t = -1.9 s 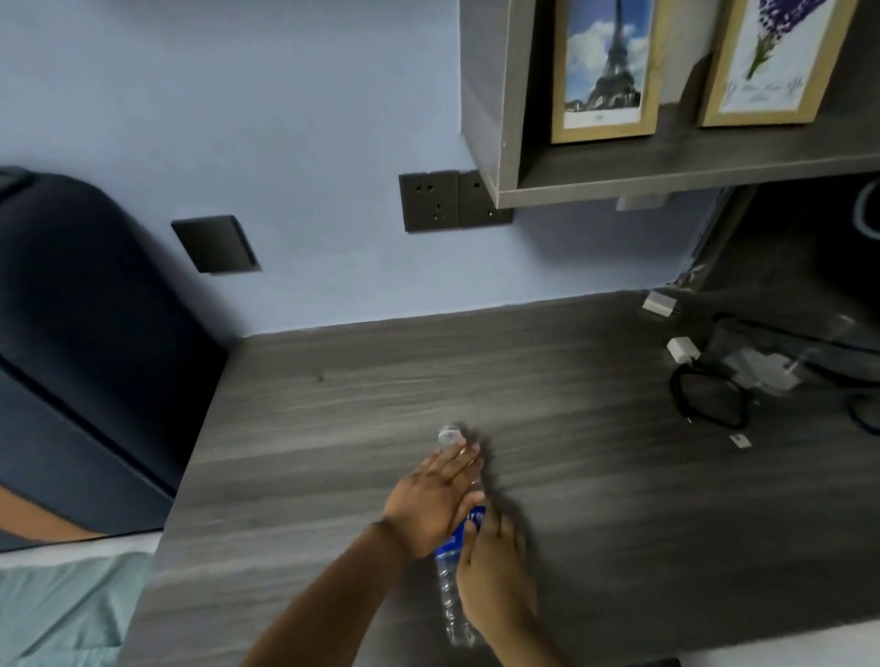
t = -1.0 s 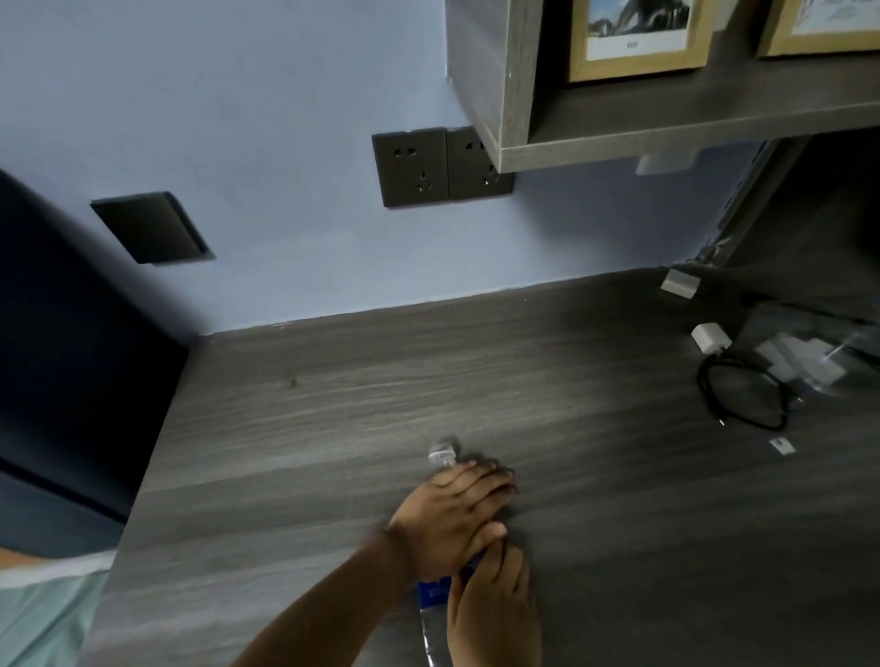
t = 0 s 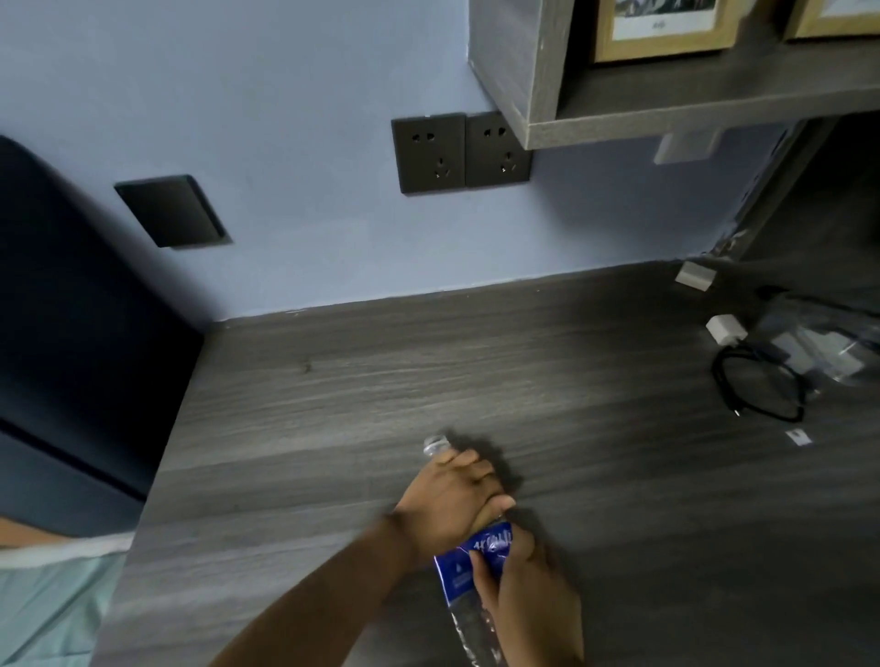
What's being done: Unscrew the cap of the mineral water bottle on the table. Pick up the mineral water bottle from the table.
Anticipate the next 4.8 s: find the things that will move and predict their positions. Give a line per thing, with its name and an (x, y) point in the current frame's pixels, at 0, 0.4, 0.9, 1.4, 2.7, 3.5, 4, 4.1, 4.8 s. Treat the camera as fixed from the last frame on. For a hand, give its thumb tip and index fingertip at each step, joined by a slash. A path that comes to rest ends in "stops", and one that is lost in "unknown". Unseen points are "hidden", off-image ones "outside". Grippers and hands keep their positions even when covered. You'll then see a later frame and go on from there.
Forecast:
clear plastic water bottle with blue label: (472, 558) (484, 576) (490, 594) (512, 606) (534, 629) outside outside outside outside
small white bottle cap: hidden hidden hidden (349, 584) (360, 624) (356, 627) (374, 597) (368, 601) (381, 622)
left hand: (516, 495)/(503, 488) (518, 511)/(478, 520) (488, 533)/(485, 515) (365, 598)/(363, 575) (385, 575)/(392, 606) (373, 597)/(382, 624) (375, 599)/(395, 556) (375, 579)/(394, 570) (378, 610)/(397, 580)
right hand: (454, 604)/(504, 571) (475, 561)/(505, 546) (481, 589)/(488, 597) (491, 591)/(522, 622) (506, 611)/(530, 581) (504, 648)/outside outside/(530, 664) outside/(510, 628) (504, 658)/outside

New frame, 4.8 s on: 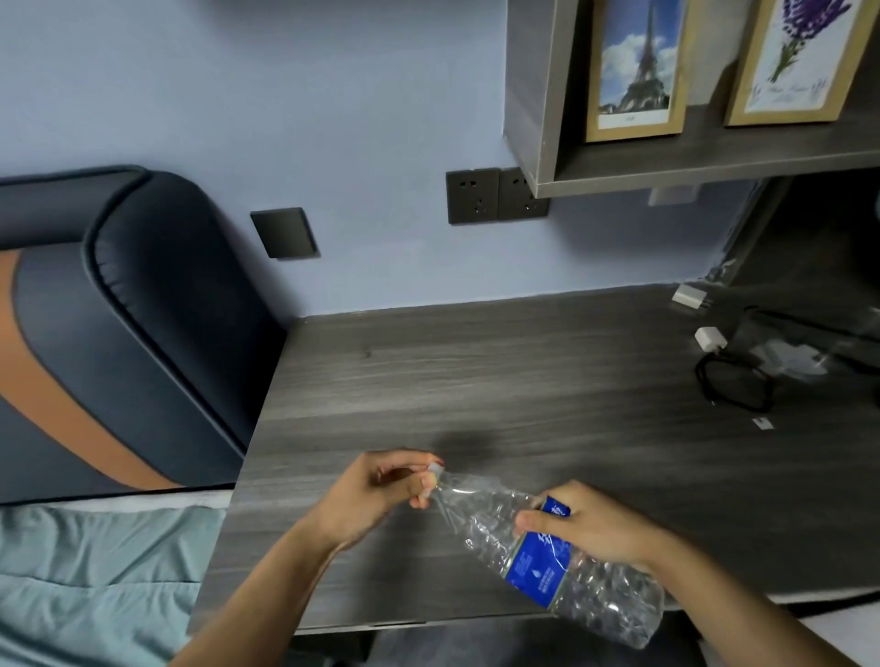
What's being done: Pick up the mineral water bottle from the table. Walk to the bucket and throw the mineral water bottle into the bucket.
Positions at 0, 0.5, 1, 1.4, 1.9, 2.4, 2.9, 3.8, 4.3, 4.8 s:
clear plastic water bottle with blue label: (542, 551) (541, 571) (559, 602) outside outside outside outside hidden hidden hidden
small white bottle cap: (435, 474) (434, 483) (458, 505) (474, 570) outside outside outside hidden hidden hidden
left hand: (430, 479)/(442, 466) (430, 480)/(444, 488) (438, 534)/(447, 552) (421, 657)/(420, 666) outside outside outside outside unknown
right hand: (509, 513)/(527, 537) (554, 599)/(551, 585) (574, 626)/(573, 623) outside outside outside outside unknown

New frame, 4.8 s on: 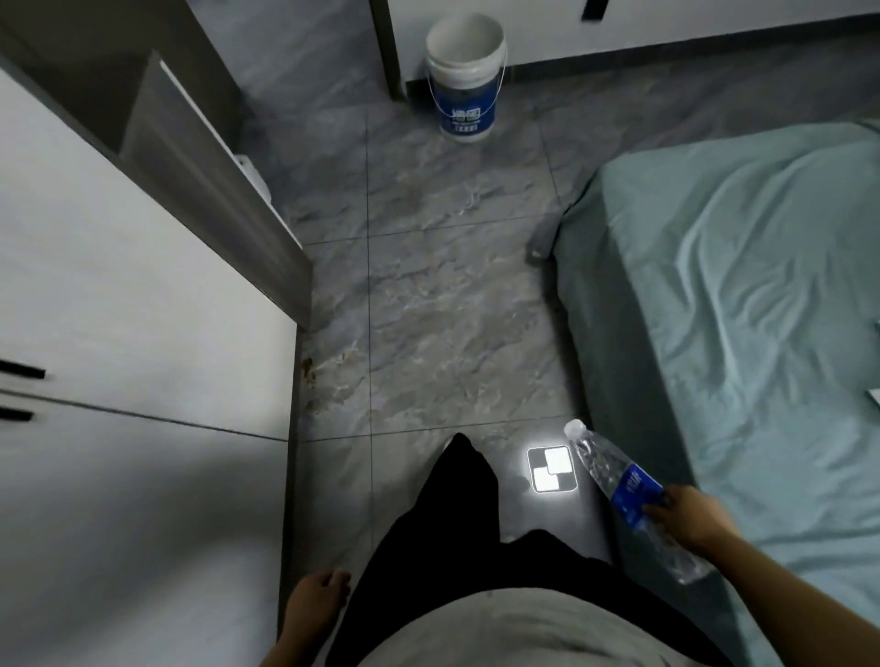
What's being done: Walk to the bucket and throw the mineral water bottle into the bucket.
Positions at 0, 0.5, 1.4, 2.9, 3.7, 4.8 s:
clear plastic water bottle with blue label: (635, 496) (636, 396) (583, 157) outside (482, 2) (460, 112)
small white bottle cap: (575, 429) (590, 356) (550, 143) outside outside hidden
left hand: (344, 572)/(351, 597) (372, 328)/(379, 334) (380, 156)/(386, 163) outside (423, 23)/(429, 29) (430, 31)/(431, 45)
right hand: (645, 512)/(657, 529) (643, 416)/(649, 424) (589, 165)/(597, 177) outside outside/(487, 4) (462, 110)/(465, 114)

